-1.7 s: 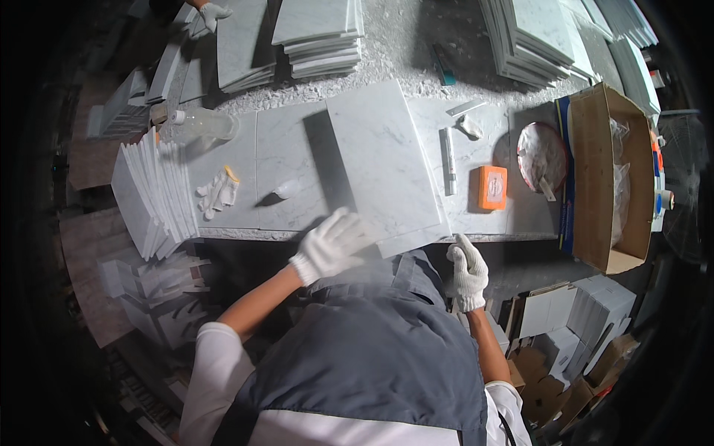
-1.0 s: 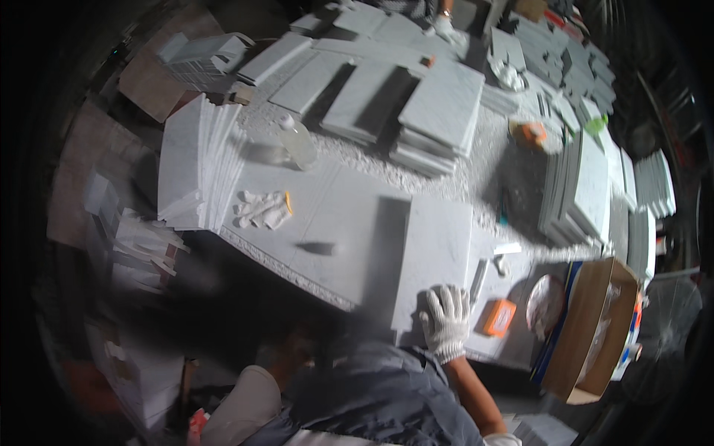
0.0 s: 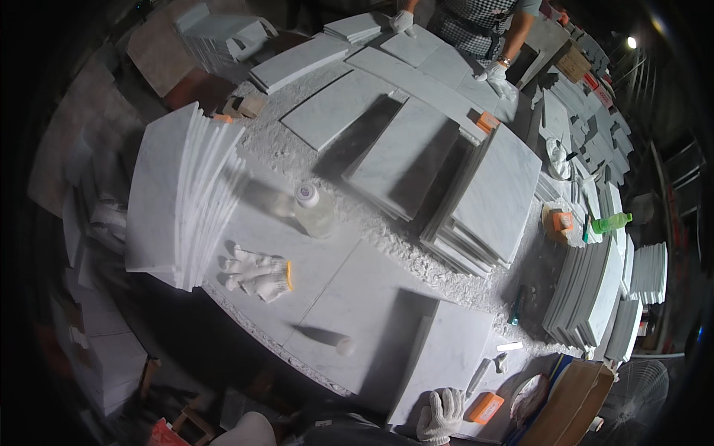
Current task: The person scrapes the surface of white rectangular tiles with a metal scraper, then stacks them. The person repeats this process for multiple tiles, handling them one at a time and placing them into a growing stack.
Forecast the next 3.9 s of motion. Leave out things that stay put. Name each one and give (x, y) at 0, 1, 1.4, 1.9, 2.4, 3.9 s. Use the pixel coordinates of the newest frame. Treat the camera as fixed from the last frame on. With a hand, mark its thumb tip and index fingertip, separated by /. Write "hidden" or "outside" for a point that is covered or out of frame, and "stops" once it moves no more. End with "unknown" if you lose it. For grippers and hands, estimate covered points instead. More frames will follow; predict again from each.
left hand: (282, 397)/(282, 392) (281, 370)/(282, 366) (288, 373)/(289, 369) (295, 381)/(297, 379) (279, 367)/(279, 365) outside/(407, 436)
right hand: (425, 409)/(432, 394) (424, 406)/(433, 393) (429, 400)/(439, 387) (408, 420)/(414, 415) outside/(429, 439) (475, 442)/(486, 437)

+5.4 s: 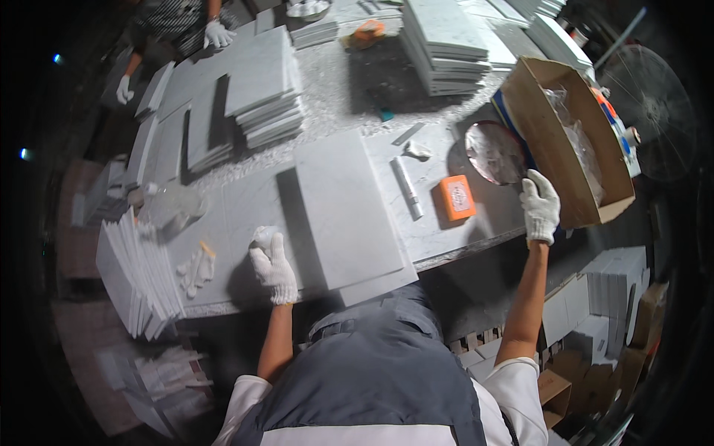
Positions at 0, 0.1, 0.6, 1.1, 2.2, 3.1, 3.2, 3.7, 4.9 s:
small translucent squeeze bottle: (266, 236) (287, 227) (338, 214) (342, 214) (347, 211) (346, 211) (346, 211) (329, 198) (324, 175)
flat metal scraper: (506, 171) (506, 171) (506, 171) (490, 157) (388, 177) (375, 171) (375, 171) (411, 185) (388, 159)
left hand: (277, 235)/(267, 232) (295, 230)/(285, 224) (349, 221)/(334, 209) (352, 220)/(336, 210) (362, 218)/(350, 207) (361, 214)/(353, 208) (361, 215)/(353, 207) (340, 203)/(326, 185) (331, 183)/(325, 161)
right hand: (525, 180)/(528, 173) (522, 183)/(525, 176) (503, 170)/(507, 162) (495, 169)/(496, 163) (405, 190)/(406, 183) (395, 179)/(396, 172) (395, 180)/(396, 173) (428, 200)/(428, 192) (400, 173)/(402, 167)

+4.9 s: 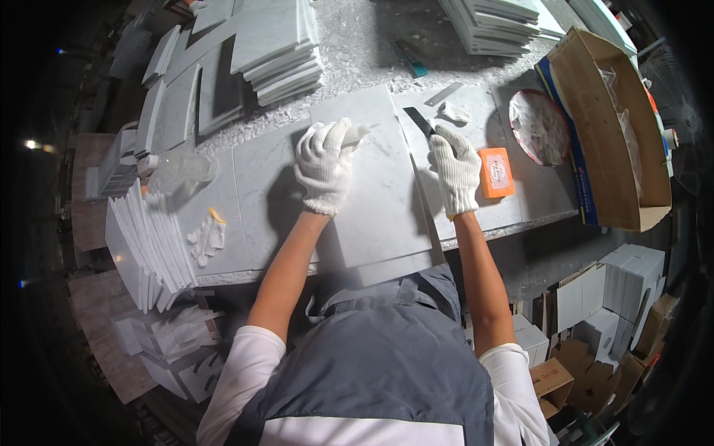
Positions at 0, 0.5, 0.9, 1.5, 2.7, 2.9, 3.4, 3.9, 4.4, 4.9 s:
small translucent squeeze bottle: (345, 137) (362, 127) (363, 127) (364, 130) (367, 129) (367, 129) (366, 130) (281, 160) (259, 193) (264, 191)
flat metal scraper: (421, 123) (444, 142) (441, 143) (440, 144) (440, 143) (440, 143) (439, 143) (438, 114) (548, 147) (529, 146)
left hand: (353, 145)/(346, 121) (361, 130)/(366, 114) (360, 131)/(365, 116) (361, 132)/(364, 115) (357, 133)/(368, 120) (357, 134)/(368, 119) (355, 133)/(368, 119) (304, 160)/(288, 151) (273, 192)/(258, 191) (279, 209)/(246, 199)
right hand: (433, 138)/(435, 131) (452, 163)/(460, 151) (450, 165)/(457, 152) (448, 165)/(456, 153) (447, 166)/(456, 153) (448, 166)/(456, 153) (449, 165)/(457, 152) (445, 139)/(447, 126) (555, 166)/(561, 159) (539, 157)/(542, 150)

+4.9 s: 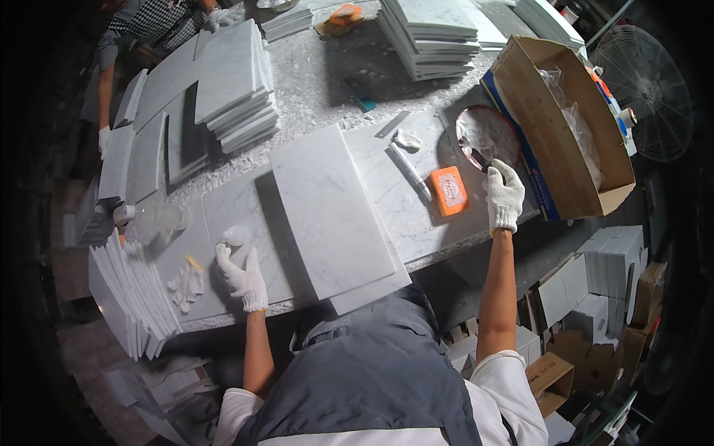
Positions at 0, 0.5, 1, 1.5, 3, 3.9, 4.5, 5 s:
flat metal scraper: (481, 159) (485, 162) (451, 178) (376, 171) (493, 162) (346, 153) (343, 157) (343, 160)
left hand: (251, 252)/(220, 244) (243, 263)/(217, 255) (329, 222)/(316, 201) (351, 219)/(339, 194) (374, 197)/(356, 158) (382, 264)/(378, 234) stops
right hand: (491, 168)/(495, 160) (495, 171)/(496, 165) (470, 182)/(471, 172) (393, 179)/(395, 170) (501, 187)/(499, 171) (369, 156)/(363, 146) (369, 158)/(360, 150) (365, 166)/(360, 155)

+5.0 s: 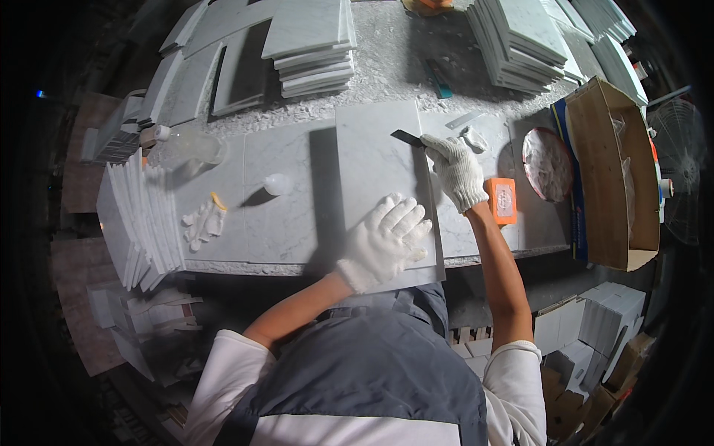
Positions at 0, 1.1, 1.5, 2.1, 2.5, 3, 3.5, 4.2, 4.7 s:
white rectangular marble tile: (385, 184) (385, 184) (385, 184) (385, 184) (385, 184) (385, 184) (396, 217) (395, 224) (395, 224)
flat metal scraper: (408, 138) (436, 191) (498, 219) (450, 245) (505, 253) (491, 251) (528, 222) (536, 181) (535, 182)
left hand: (425, 254)/(427, 221) (416, 250)/(420, 226) (429, 215)/(432, 181) (448, 261)/(438, 258) (362, 146)/(396, 133) (399, 128)/(389, 102) (422, 156)/(407, 131) (413, 165)/(407, 138) (413, 165)/(407, 138)
right hand: (429, 151)/(426, 139) (461, 195)/(452, 184) (494, 247)/(499, 226) (459, 264)/(466, 234) (503, 264)/(503, 256) (473, 261)/(471, 255) (523, 246)/(531, 231) (544, 194)/(548, 186) (545, 196)/(545, 189)

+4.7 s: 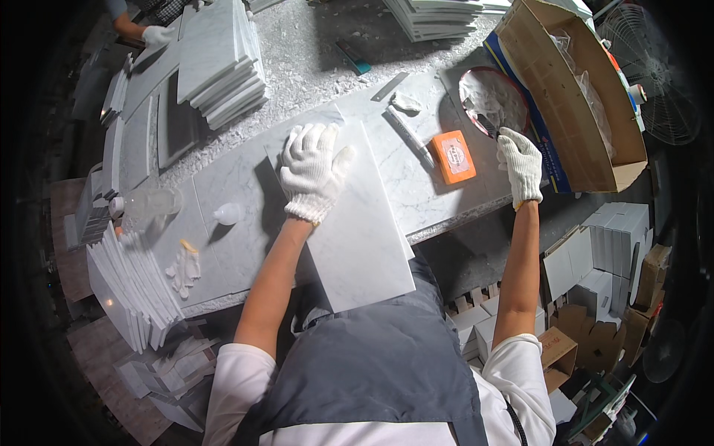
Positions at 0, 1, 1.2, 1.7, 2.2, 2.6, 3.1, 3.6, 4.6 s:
small translucent squeeze bottle: (229, 213) (229, 213) (229, 213) (229, 213) (229, 213) (225, 213) (329, 184) (336, 180) (343, 180)
flat metal scraper: (488, 126) (406, 185) (401, 187) (393, 175) (399, 169) (410, 171) stops
left hand: (349, 152)/(334, 127) (352, 150)/(336, 127) (351, 150)/(336, 128) (280, 217)/(263, 213) (240, 219)/(214, 225) (234, 207)/(219, 207) (331, 191)/(331, 173) (341, 181)/(343, 175) (339, 183)/(349, 174)
right hand: (502, 137)/(501, 130) (422, 203)/(423, 189) (421, 205)/(422, 189) (413, 192)/(414, 182) (418, 181)/(419, 172) (427, 186)/(429, 175) stops

